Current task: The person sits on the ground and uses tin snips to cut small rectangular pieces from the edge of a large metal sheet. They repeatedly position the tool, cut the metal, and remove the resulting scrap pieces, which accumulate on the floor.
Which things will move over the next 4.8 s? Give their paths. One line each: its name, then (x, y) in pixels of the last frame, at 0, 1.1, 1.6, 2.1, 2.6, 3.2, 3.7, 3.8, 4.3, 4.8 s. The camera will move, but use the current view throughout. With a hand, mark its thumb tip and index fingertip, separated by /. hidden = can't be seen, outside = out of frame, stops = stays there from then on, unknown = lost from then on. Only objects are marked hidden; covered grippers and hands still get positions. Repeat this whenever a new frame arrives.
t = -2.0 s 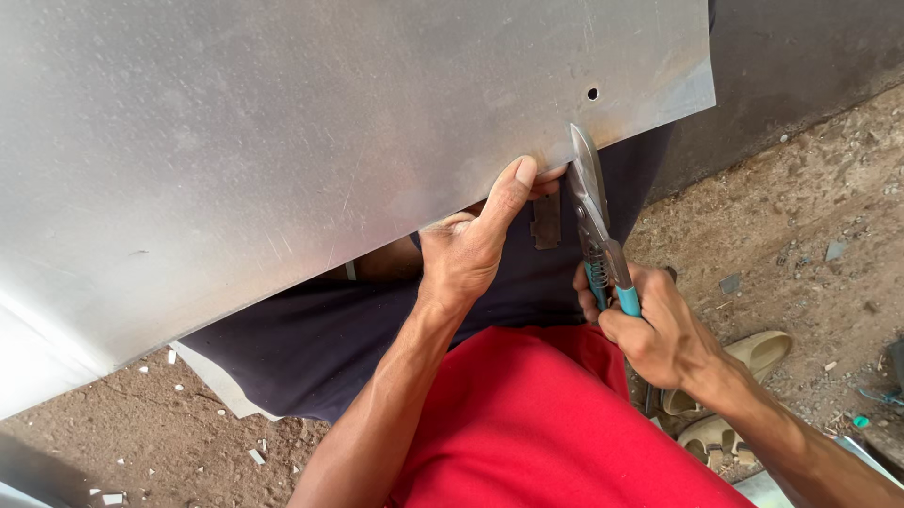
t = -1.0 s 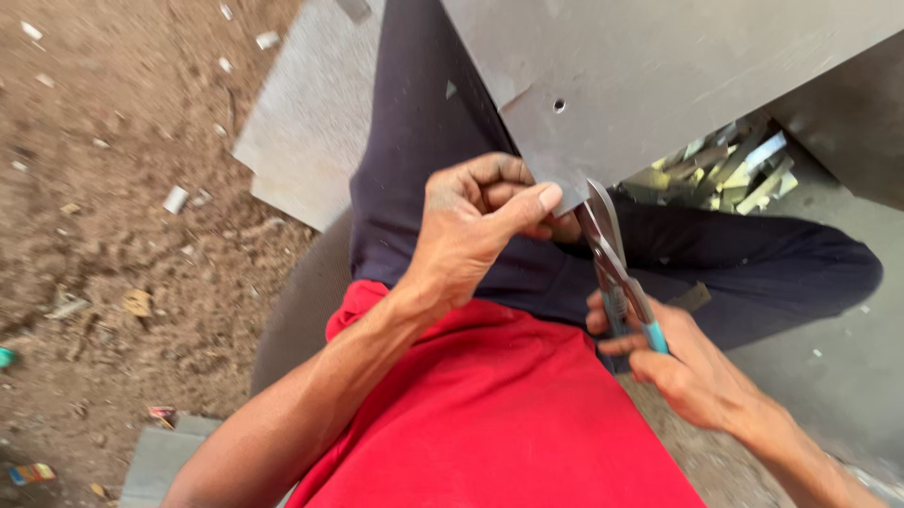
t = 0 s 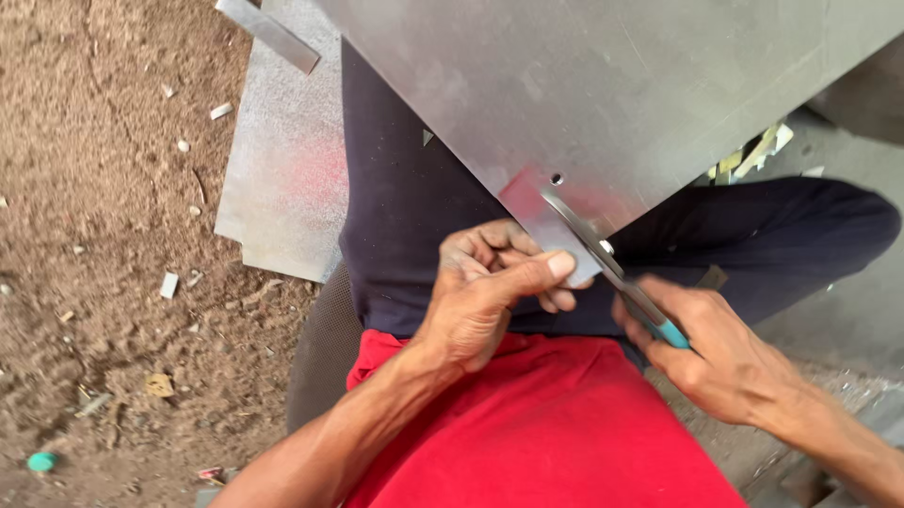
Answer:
tin snips with teal handles: (610, 265) (628, 275) (532, 205) (552, 191) (656, 292) (685, 309) (703, 297) (700, 293) (609, 250) (600, 181)
large smooth metal sheet: (593, 92) (523, 74) (372, 74) (439, 78) (556, 76) (694, 121) (645, 127) (608, 126) (455, 84) (387, 83)
left hand: (557, 257)/(553, 257) (557, 226)/(542, 254) (330, 222)/(345, 181) (339, 197)/(358, 190) (679, 230)/(671, 225) (780, 246)/(766, 239) (759, 252)/(744, 245) (726, 246)/(714, 242) (483, 201)/(473, 187) (406, 164)/(424, 149)
right hand: (638, 332)/(620, 312) (640, 329)/(630, 327) (594, 276)/(549, 239) (639, 235)/(638, 229) (636, 378)/(612, 320) (671, 377)/(659, 313) (675, 347)/(655, 333) (676, 327)/(661, 318) (632, 317)/(625, 311) (648, 271)/(604, 227)

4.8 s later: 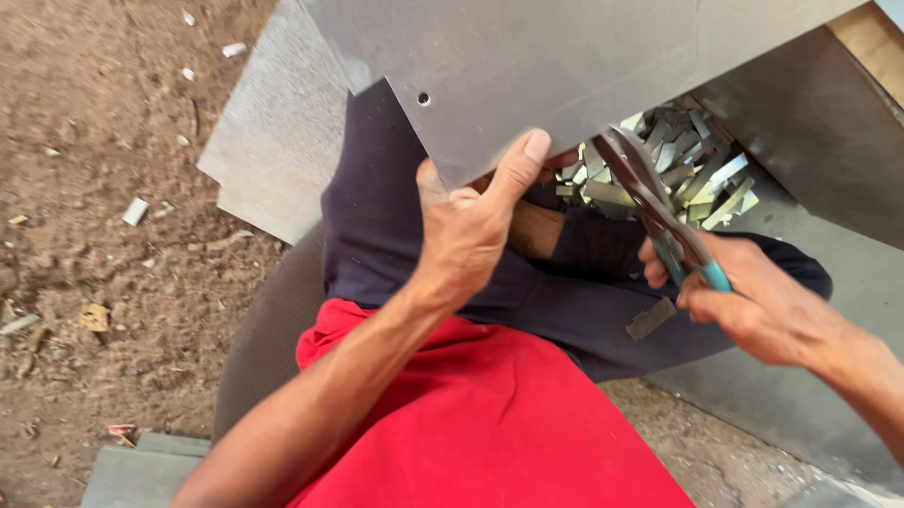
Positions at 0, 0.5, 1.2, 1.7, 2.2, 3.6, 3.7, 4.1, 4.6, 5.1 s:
tin snips with teal handles: (661, 214) (672, 192) (646, 188) (656, 213) (576, 245) (529, 335) stops
large smooth metal sheet: (544, 68) (544, 70) (538, 63) (558, 70) (552, 78) outside outside outside hidden hidden
left hand: (537, 148)/(548, 139) (543, 150)/(554, 142) (541, 150)/(544, 142) (550, 157)/(553, 149) (565, 166)/(562, 156) (561, 232)/(541, 230) (543, 242)/(539, 215) (398, 186)/(348, 176) unknown
right hand: (690, 305)/(650, 257) (727, 259)/(715, 249) (667, 266)/(653, 237) (708, 277)/(702, 269) (566, 334)/(558, 309) (561, 331)/(563, 306) (573, 321)/(572, 295) (643, 249)/(602, 260) (619, 269)/(614, 236) (634, 333)/(624, 311)

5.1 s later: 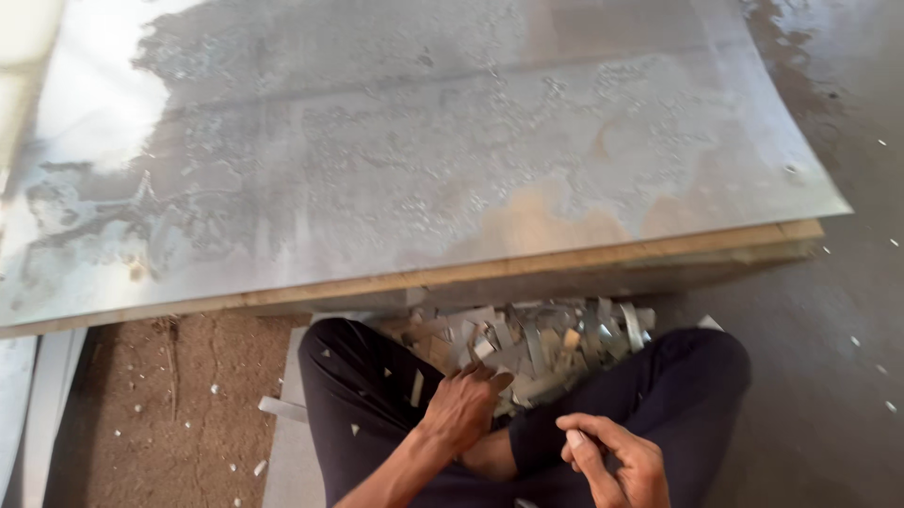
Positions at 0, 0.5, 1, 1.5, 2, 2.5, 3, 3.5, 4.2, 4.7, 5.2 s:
left hand: (483, 398)/(511, 372) (554, 345)/(591, 310) (549, 324)/(606, 304) (496, 347)/(524, 304) (470, 311)/(476, 292) (421, 292)/(420, 269) (395, 290)/(384, 257) (380, 288)/(383, 268) (408, 314)/(403, 294) (432, 316)/(431, 300) (456, 334)/(455, 325)
right hand: (577, 431)/(564, 419) (654, 483)/(646, 468) (651, 482)/(644, 465) (590, 407)/(588, 388) (504, 381)/(493, 365) (501, 389)/(490, 372) (487, 326)/(491, 307) (455, 349)/(451, 326) (449, 299)/(449, 290) (449, 330)/(445, 316) (491, 299)/(501, 289)

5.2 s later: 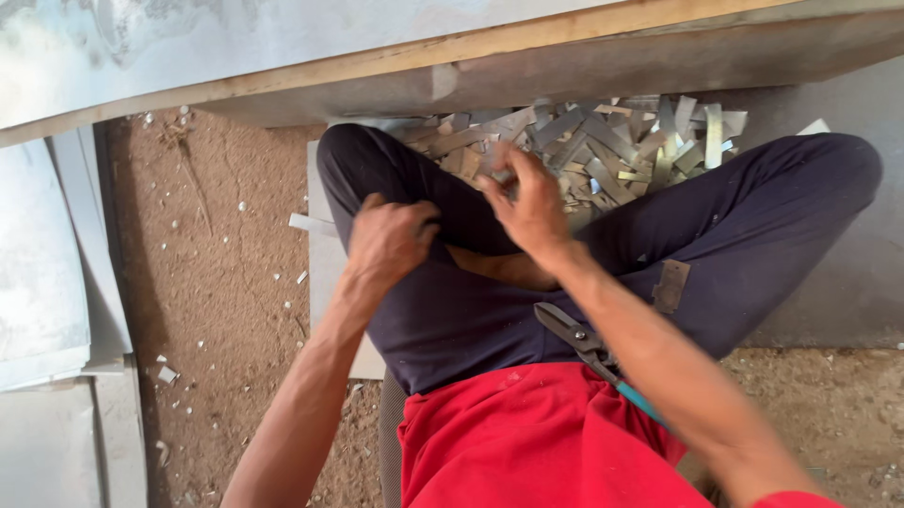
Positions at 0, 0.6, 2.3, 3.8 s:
large stained metal sheet: (226, 40) (226, 40) (226, 40) (526, 22)
left hand: (439, 226)/(437, 215) (463, 239)/(460, 245) (382, 270)/(347, 258) (378, 261)/(344, 230)
right hand: (476, 180)/(488, 165) (614, 264)/(631, 252) (620, 296)/(622, 286) outside/(903, 67)

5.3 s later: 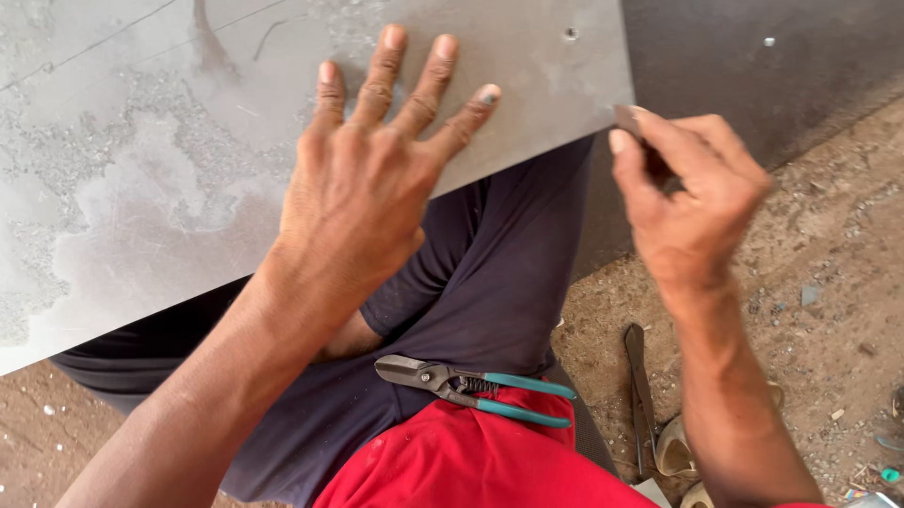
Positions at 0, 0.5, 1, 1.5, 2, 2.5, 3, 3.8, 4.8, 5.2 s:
tin snips with teal handles: (466, 384) (466, 384) (466, 384) (466, 384) (466, 384) (466, 384) (560, 368) (430, 326) (504, 307) (514, 292)
large stained metal sheet: (254, 141) (236, 107) (258, 111) (245, 118) (236, 102) (281, 136) (314, 201) (139, 343) (233, 188) (241, 170)
small dark notched metal gauge: (629, 121) (460, 161) (644, 126) (586, 121) (451, 175) (551, 212) stops
left hand: (403, 182)/(500, 85) (431, 156)/(489, 67) (406, 160)/(482, 88) (413, 164)/(481, 82) (444, 162)/(494, 65) (533, 336)/(523, 293) (332, 273)/(345, 274) (258, 404)/(262, 380) (401, 225)/(417, 216) (405, 217)/(413, 208)
right hand: (613, 126)/(625, 105) (487, 153)/(495, 144) (647, 172)/(648, 147) (584, 131)/(596, 114) (468, 173)/(485, 158) (538, 312)/(539, 271) (581, 394)/(570, 375) (457, 389)/(448, 353) (476, 408)/(449, 350) (472, 370)/(456, 353)

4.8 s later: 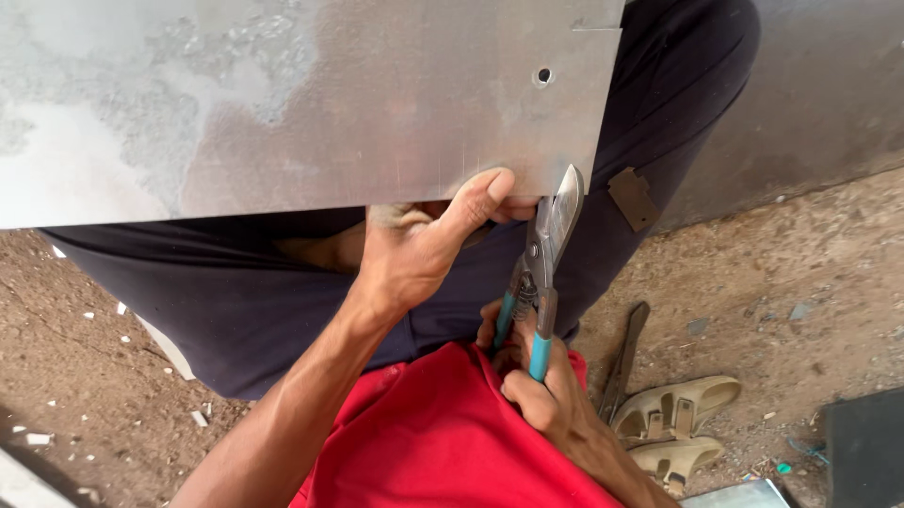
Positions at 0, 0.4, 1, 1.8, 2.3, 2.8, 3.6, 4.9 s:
tin snips with teal handles: (537, 275) (542, 232) (539, 179) (606, 261) (682, 262) (660, 177) (517, 346) (331, 370)
large stained metal sheet: (311, 102) (326, 77) (308, 72) (211, 46) (225, 19) outside (162, 197) (190, 228)
left hand: (497, 185)/(509, 173) (504, 175)/(508, 163) (496, 209)/(496, 198) (539, 187)/(519, 152) (434, 160)/(455, 160) (583, 105)/(584, 86) (276, 267)/(300, 269) (336, 337)/(307, 304)
right hand: (519, 386)/(488, 318) (518, 346)/(498, 324) (510, 315)/(497, 298) (575, 331)/(568, 322) (601, 341)/(579, 317) (527, 298)/(506, 267) (617, 386)/(586, 346) (548, 350)/(534, 312)

